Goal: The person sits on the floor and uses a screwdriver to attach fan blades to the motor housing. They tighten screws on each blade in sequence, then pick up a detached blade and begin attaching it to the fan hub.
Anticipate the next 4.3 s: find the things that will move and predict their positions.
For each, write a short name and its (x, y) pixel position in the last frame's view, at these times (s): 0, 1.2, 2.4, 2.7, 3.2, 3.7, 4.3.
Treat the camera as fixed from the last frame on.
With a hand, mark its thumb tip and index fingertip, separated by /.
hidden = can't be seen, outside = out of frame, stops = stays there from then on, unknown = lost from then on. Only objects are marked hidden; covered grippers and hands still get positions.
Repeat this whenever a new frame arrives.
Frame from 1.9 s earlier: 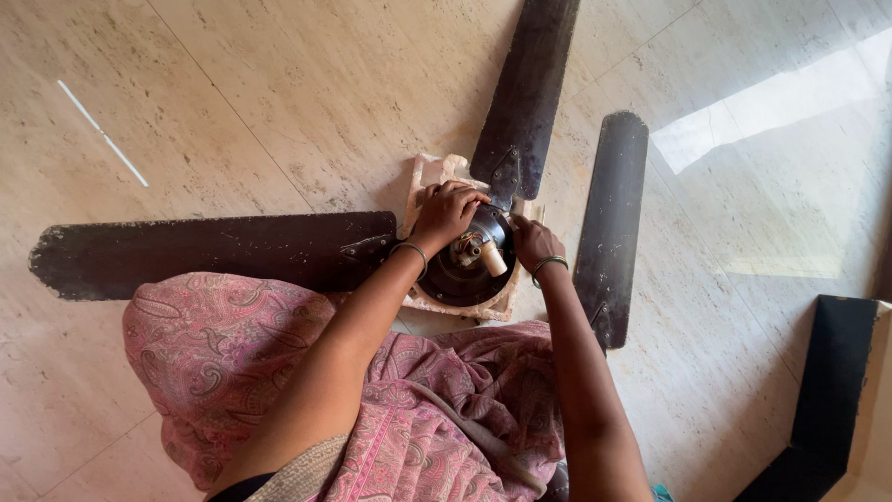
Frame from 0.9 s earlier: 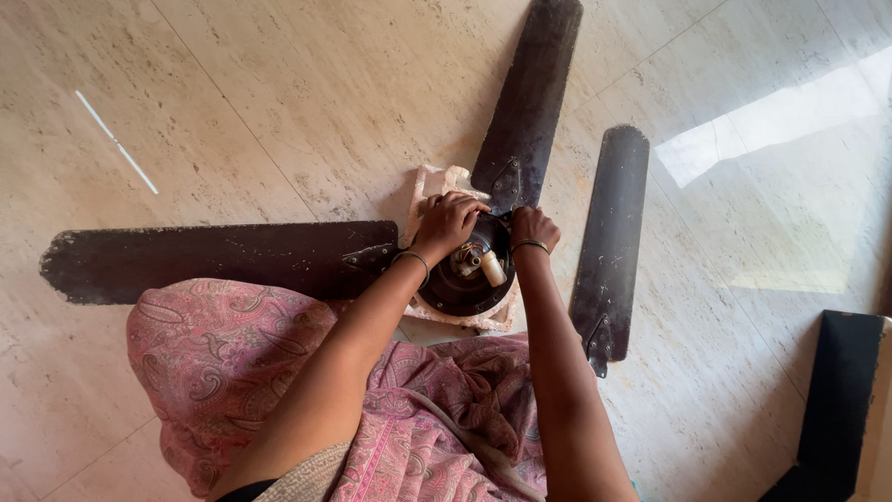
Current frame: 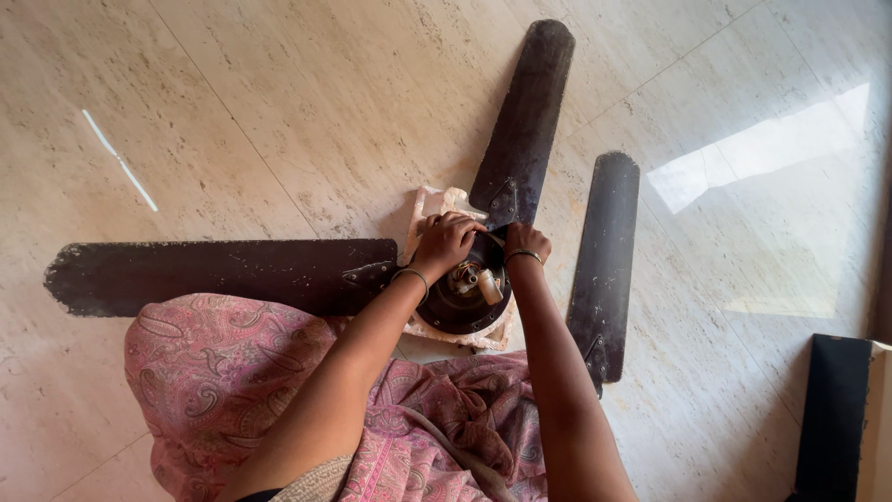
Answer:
dark brown fan blade: (523, 123) (523, 123) (548, 141) (545, 139) (549, 142) (547, 138) (540, 140)
small screwdriver: (496, 238) (534, 280) stops
right hand: (517, 238)/(517, 238) (557, 241)/(553, 240) (530, 227)/(525, 237) (525, 229)/(522, 237) (520, 232)/(525, 246) (516, 232)/(527, 243) (527, 243)/(521, 235)

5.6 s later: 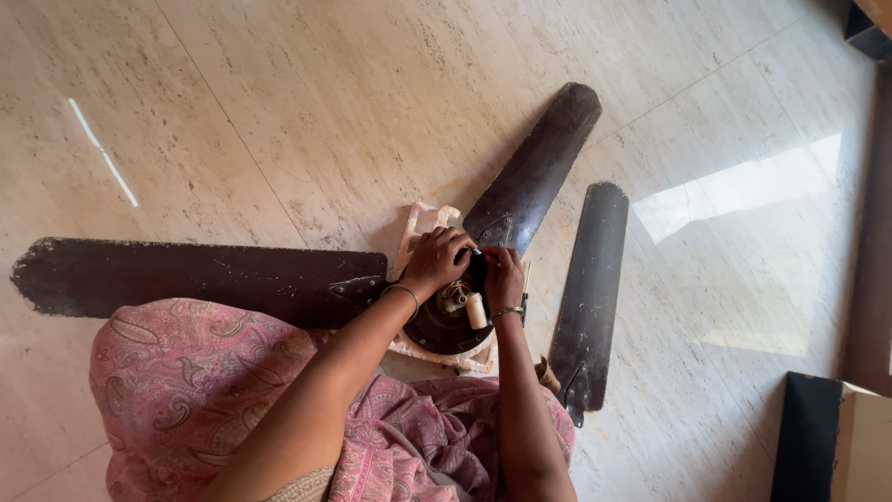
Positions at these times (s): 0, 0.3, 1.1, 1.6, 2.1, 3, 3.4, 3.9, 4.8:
left hand: (468, 255)/(469, 246) (466, 255)/(468, 245) (466, 255)/(468, 245) (456, 251)/(468, 246) (460, 254)/(470, 248) (470, 244)/(469, 245) (482, 238)/(471, 240) (481, 243)/(466, 232) (447, 255)/(457, 246)

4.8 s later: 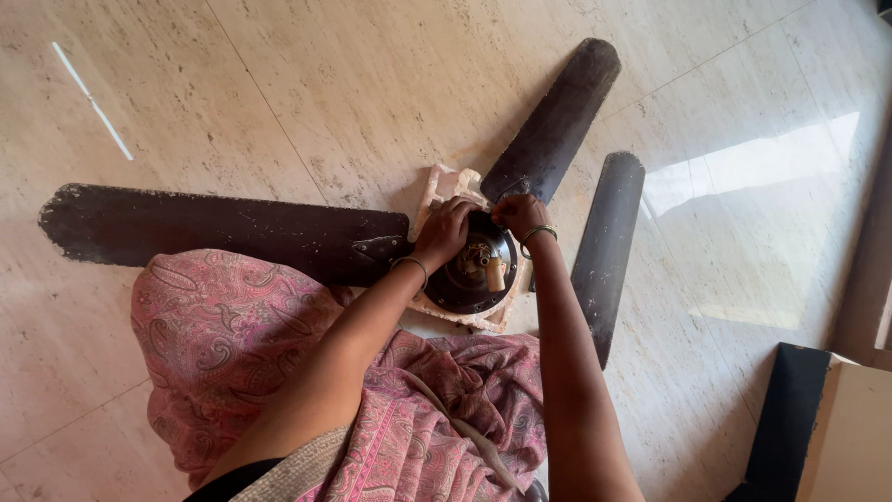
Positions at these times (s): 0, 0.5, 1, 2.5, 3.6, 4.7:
left hand: (467, 216)/(477, 208) (469, 218)/(479, 208) (477, 201)/(476, 185) (488, 176)/(478, 175) (477, 216)/(484, 205) (478, 219)/(480, 203)

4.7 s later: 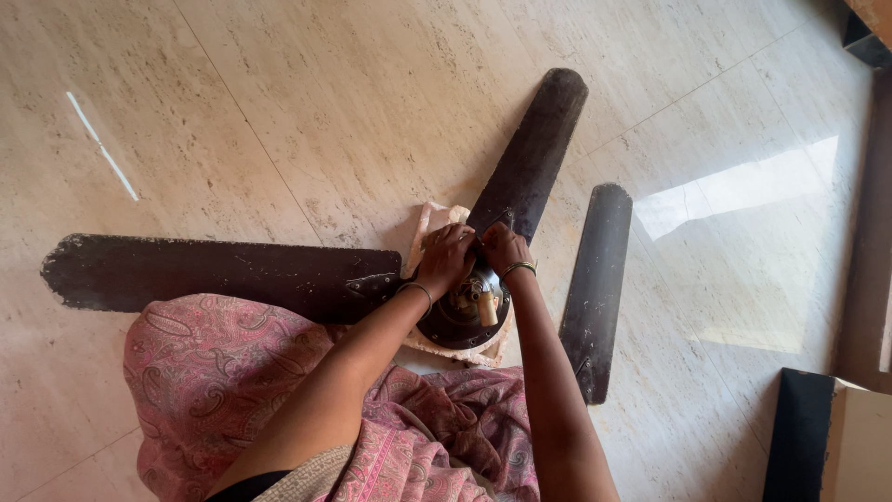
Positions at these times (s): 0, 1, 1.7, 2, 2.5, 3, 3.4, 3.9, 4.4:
small screwdriver: hidden hidden (537, 297) (537, 297) (537, 297) (553, 279) (507, 272) (495, 266) (492, 262)
right hand: (480, 243)/(489, 239) (486, 246)/(487, 239) (483, 244)/(487, 236) (480, 245)/(491, 234) (529, 249)/(539, 241) (548, 280)/(550, 272) (517, 273)/(509, 266) (516, 266)/(505, 261) (503, 256)/(500, 247)

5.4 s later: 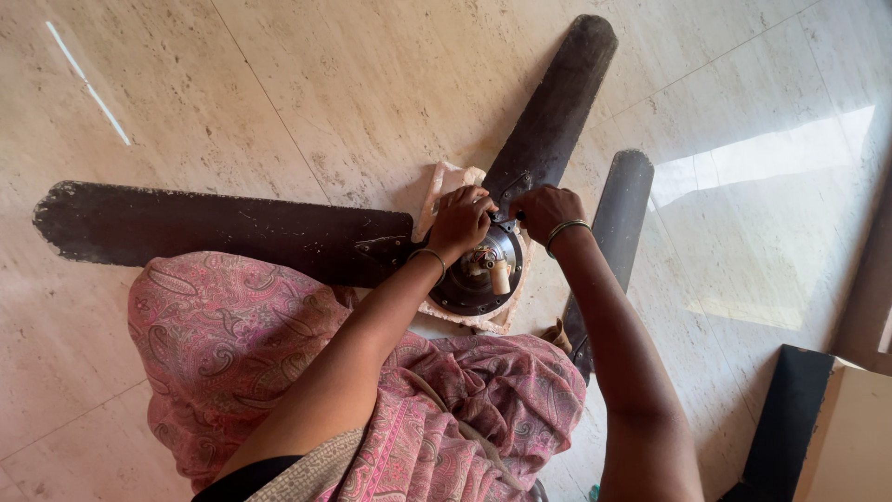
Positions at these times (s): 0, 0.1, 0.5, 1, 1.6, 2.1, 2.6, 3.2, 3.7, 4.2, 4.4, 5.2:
right hand: (521, 223)/(514, 219) (521, 221)/(517, 216) (526, 215)/(520, 209) (521, 215)/(521, 216) (508, 213)/(516, 207) (506, 213)/(519, 204) (511, 211)/(516, 208) (507, 206)/(509, 206) (507, 211)/(509, 210) (499, 212)/(502, 204) (491, 210)/(508, 200) (506, 224)/(511, 197)

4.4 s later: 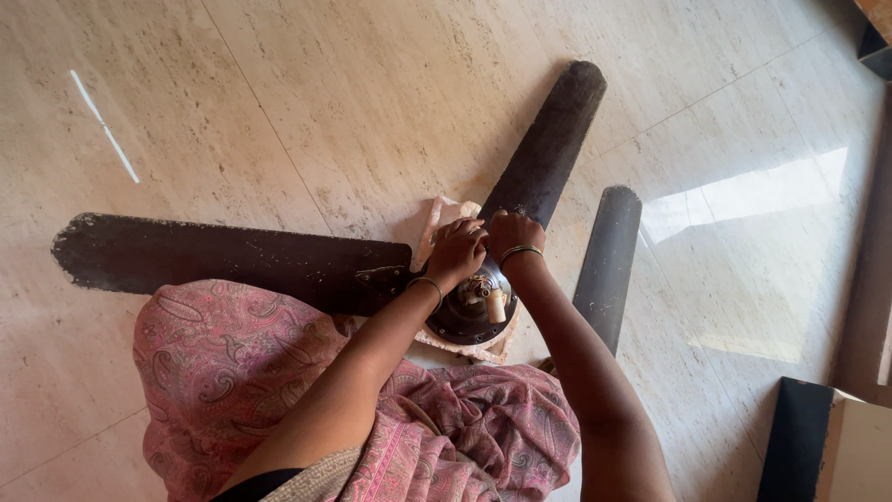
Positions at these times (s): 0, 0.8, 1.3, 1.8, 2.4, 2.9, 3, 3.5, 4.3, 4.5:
right hand: (490, 240)/(505, 230) (504, 254)/(509, 227) (503, 246)/(502, 239) (495, 247)/(498, 238) (490, 261)/(488, 236) (502, 253)/(497, 245) (497, 252)/(494, 247) (497, 244)/(503, 243) (505, 240)/(509, 245) (502, 256)/(500, 237)

